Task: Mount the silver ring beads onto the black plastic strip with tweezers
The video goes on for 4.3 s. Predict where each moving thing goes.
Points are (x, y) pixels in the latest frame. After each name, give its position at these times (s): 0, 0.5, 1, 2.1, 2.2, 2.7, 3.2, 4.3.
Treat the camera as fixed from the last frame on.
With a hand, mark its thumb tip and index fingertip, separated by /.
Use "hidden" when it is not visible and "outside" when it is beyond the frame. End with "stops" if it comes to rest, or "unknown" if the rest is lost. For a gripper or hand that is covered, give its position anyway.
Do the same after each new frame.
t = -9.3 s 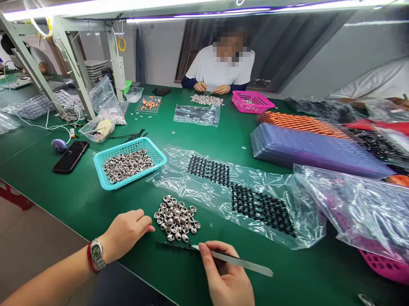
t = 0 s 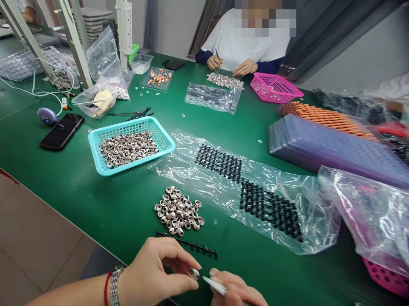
metal tweezers: hidden hidden (265, 285) (190, 263) (200, 272) (207, 275) (293, 295) (258, 269)
black plastic strip: (188, 243) (188, 243) (188, 243) (217, 251) (210, 252) (202, 259) (206, 251) (205, 245)
left hand: (204, 293)/(204, 277) (190, 279)/(201, 272) (170, 208)/(176, 212) (175, 233)/(173, 226) (175, 233)/(173, 226) (176, 227)/(182, 227) outside/(187, 303) (191, 279)/(190, 274)

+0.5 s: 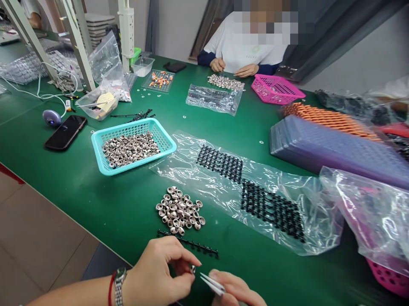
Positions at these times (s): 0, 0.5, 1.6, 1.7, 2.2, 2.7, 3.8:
metal tweezers: hidden (265, 284) (191, 263) (200, 271) (207, 274) (292, 294) (258, 268)
black plastic strip: (189, 244) (189, 244) (217, 251) (211, 251) (203, 259) (207, 250) (205, 245)
left hand: (191, 278)/(202, 271) (171, 208)/(177, 212) (176, 233)/(174, 226) (175, 232)/(174, 226) (177, 227)/(182, 227) (190, 305)/(187, 301) (192, 278)/(191, 273)

